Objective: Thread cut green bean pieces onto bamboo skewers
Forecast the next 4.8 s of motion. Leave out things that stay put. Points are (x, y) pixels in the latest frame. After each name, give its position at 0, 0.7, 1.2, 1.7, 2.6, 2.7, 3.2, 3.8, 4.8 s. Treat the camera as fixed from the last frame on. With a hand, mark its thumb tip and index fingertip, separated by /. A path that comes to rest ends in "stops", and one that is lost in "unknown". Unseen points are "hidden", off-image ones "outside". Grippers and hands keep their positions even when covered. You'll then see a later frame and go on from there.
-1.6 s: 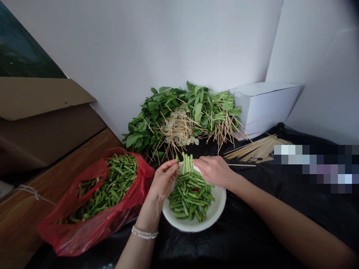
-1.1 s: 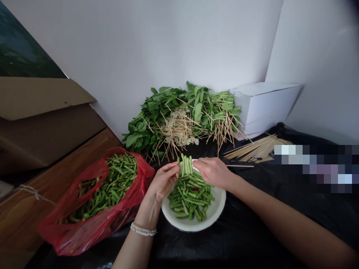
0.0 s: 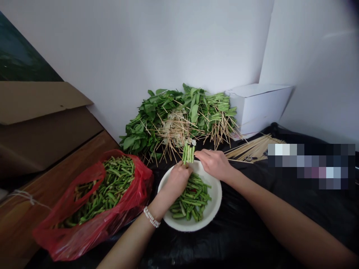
bamboo skewer with a row of green beans: (199, 155) (195, 159) (195, 161) (195, 162) (189, 162) (190, 162) (192, 155) (191, 154) (189, 163)
cut green bean piece: (184, 153) (181, 158) (180, 160) (180, 162) (176, 161) (176, 161) (178, 153) (178, 152) (174, 164)
left hand: (189, 172)/(193, 177) (177, 163)/(175, 159) (176, 162)/(175, 158) (177, 164)/(175, 160) (177, 159)/(181, 157) (176, 158)/(181, 155) (179, 175)/(183, 172) (181, 173)/(182, 172) (168, 158)/(167, 156)
right hand: (200, 156)/(195, 157) (197, 160)/(192, 161) (198, 162)/(192, 164) (197, 164)/(193, 166) (195, 165)/(191, 166) (194, 165)/(191, 166) (199, 157)/(195, 159) (199, 157)/(195, 158) (195, 165)/(194, 168)

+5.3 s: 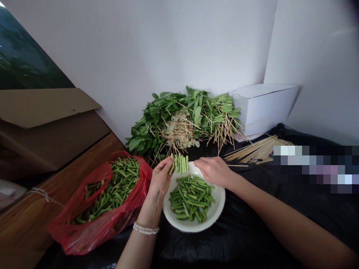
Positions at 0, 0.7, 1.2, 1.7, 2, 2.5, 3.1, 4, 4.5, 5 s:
bamboo skewer with a row of green beans: (192, 164) (192, 163) (191, 164) (192, 162) (191, 160) (203, 124) (228, 116) hidden hidden hidden
cut green bean piece: (178, 164) (178, 162) (179, 164) (179, 162) (177, 158) (185, 115) hidden hidden hidden hidden
cut green bean piece: (176, 164) (175, 161) (176, 164) (177, 162) (176, 156) (182, 114) hidden hidden hidden hidden
cut green bean piece: (172, 163) (173, 163) (174, 160) (175, 159) (174, 154) (181, 114) hidden hidden hidden hidden
left hand: (173, 160)/(171, 158) (173, 162)/(171, 158) (176, 164)/(173, 163) (178, 162)/(176, 162) (180, 159)/(177, 159) (161, 150)/(165, 146) (175, 160)/(175, 157) stops
right hand: (198, 166)/(198, 168) (198, 165)/(197, 167) (198, 167)/(195, 169) (199, 165)/(196, 168) (199, 162)/(195, 162) (224, 137)/(219, 138) (236, 137)/(234, 125) (229, 131)/(231, 130) (218, 136)/(220, 137) (230, 146)/(230, 145)

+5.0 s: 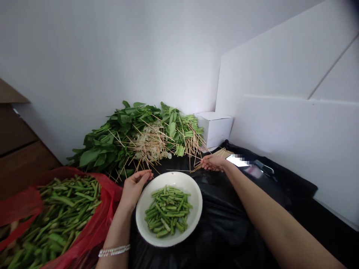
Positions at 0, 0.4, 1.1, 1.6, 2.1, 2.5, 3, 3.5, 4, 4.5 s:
thin bamboo skewer: (179, 170) (179, 170) (179, 170) (179, 170) (179, 170) (179, 170) (185, 167) (200, 159) (230, 180) (181, 156)
left hand: (152, 173)/(151, 171) (151, 173)/(150, 172) (150, 173)/(150, 173) (152, 173)/(151, 172) (154, 174)/(153, 172) (152, 173)/(152, 172) (154, 173)/(153, 172) (159, 175)/(158, 173) (163, 180)/(163, 176) (169, 193)/(174, 191)
right hand: (199, 157)/(199, 156) (205, 150)/(201, 151) (193, 131)/(195, 129) (210, 174)/(208, 176) (204, 166)/(200, 165) (212, 163)/(206, 162) (190, 172)/(189, 172) (207, 162)/(205, 164) (224, 180)/(225, 185) (183, 160)/(174, 160)

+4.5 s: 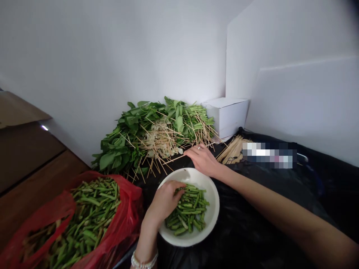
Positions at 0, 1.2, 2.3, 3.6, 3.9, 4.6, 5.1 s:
thin bamboo skewer: (190, 153) (188, 150) (186, 158) (197, 158) (201, 158) stops
cut green bean piece: hidden (176, 174) (164, 167) (182, 166) stops
left hand: (183, 190)/(188, 187) (175, 176)/(176, 176) (166, 173)/(162, 170) (184, 187)/(185, 181) (187, 192)/(196, 185) (188, 193)/(194, 193) (187, 191)/(191, 190)
right hand: (193, 156)/(185, 157) (198, 162)/(188, 158) (195, 170)/(185, 166) (191, 172)/(186, 169) (192, 171)/(187, 167) (192, 171)/(187, 168) (193, 168)/(187, 166)

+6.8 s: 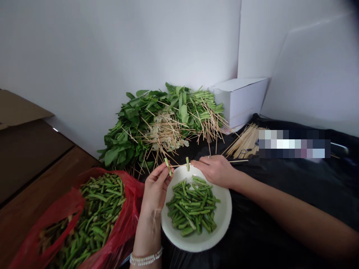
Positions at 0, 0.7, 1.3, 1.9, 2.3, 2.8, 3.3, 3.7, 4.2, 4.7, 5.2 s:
cut green bean piece: (188, 164) (188, 165) (188, 164) (187, 167) (188, 165) (190, 157) (188, 163) stops
cut green bean piece: (168, 166) (170, 164) (169, 162) (183, 168) (185, 166) (188, 157) (185, 164) stops
cut green bean piece: hidden hidden hidden hidden hidden (176, 169) (166, 164) (167, 163) (171, 166) (181, 168) (182, 166)
left hand: (169, 169)/(167, 164) (171, 170)/(168, 165) (170, 169)/(169, 166) (184, 180)/(186, 174) (180, 187)/(191, 188) (179, 175)/(178, 169) (170, 170)/(170, 166) (170, 171)/(169, 167) (174, 172)/(174, 169) (181, 174)/(182, 171) (181, 197)/(193, 191)
right hand: (197, 168)/(193, 165) (197, 169)/(193, 166) (199, 168)/(194, 167) (197, 170)/(192, 168) (198, 168)/(193, 166) (202, 162)/(195, 160) (198, 168)/(195, 167) (198, 168)/(195, 168) (198, 169)/(193, 167) (197, 170)/(192, 168) (198, 167)/(192, 165)

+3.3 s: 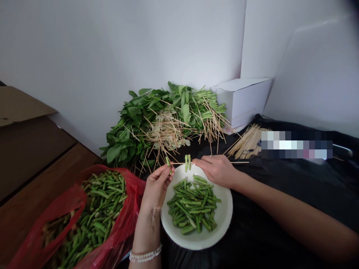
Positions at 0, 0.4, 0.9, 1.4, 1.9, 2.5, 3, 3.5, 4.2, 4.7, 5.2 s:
cut green bean piece: (190, 162) (189, 163) (189, 165) (188, 166) (189, 163) (190, 161) (189, 164) (189, 164) (189, 165) (187, 169) (189, 163)
cut green bean piece: (168, 162) (168, 162) (172, 165) (182, 167) (183, 165) (184, 162) (183, 166) (184, 166) (183, 168) (182, 170) (183, 165)
cut green bean piece: hidden hidden hidden hidden hidden (177, 169) (168, 166) (169, 166) (170, 167) (179, 169) (181, 165)
left hand: (172, 169)/(171, 164) (172, 169)/(171, 165) (176, 171)/(175, 168) (182, 173)/(183, 170) (181, 195)/(193, 190) (180, 174)/(180, 168) (171, 169)/(170, 163) (171, 169)/(170, 164) (172, 170)/(168, 168) (182, 174)/(179, 171) (192, 192)/(196, 189)

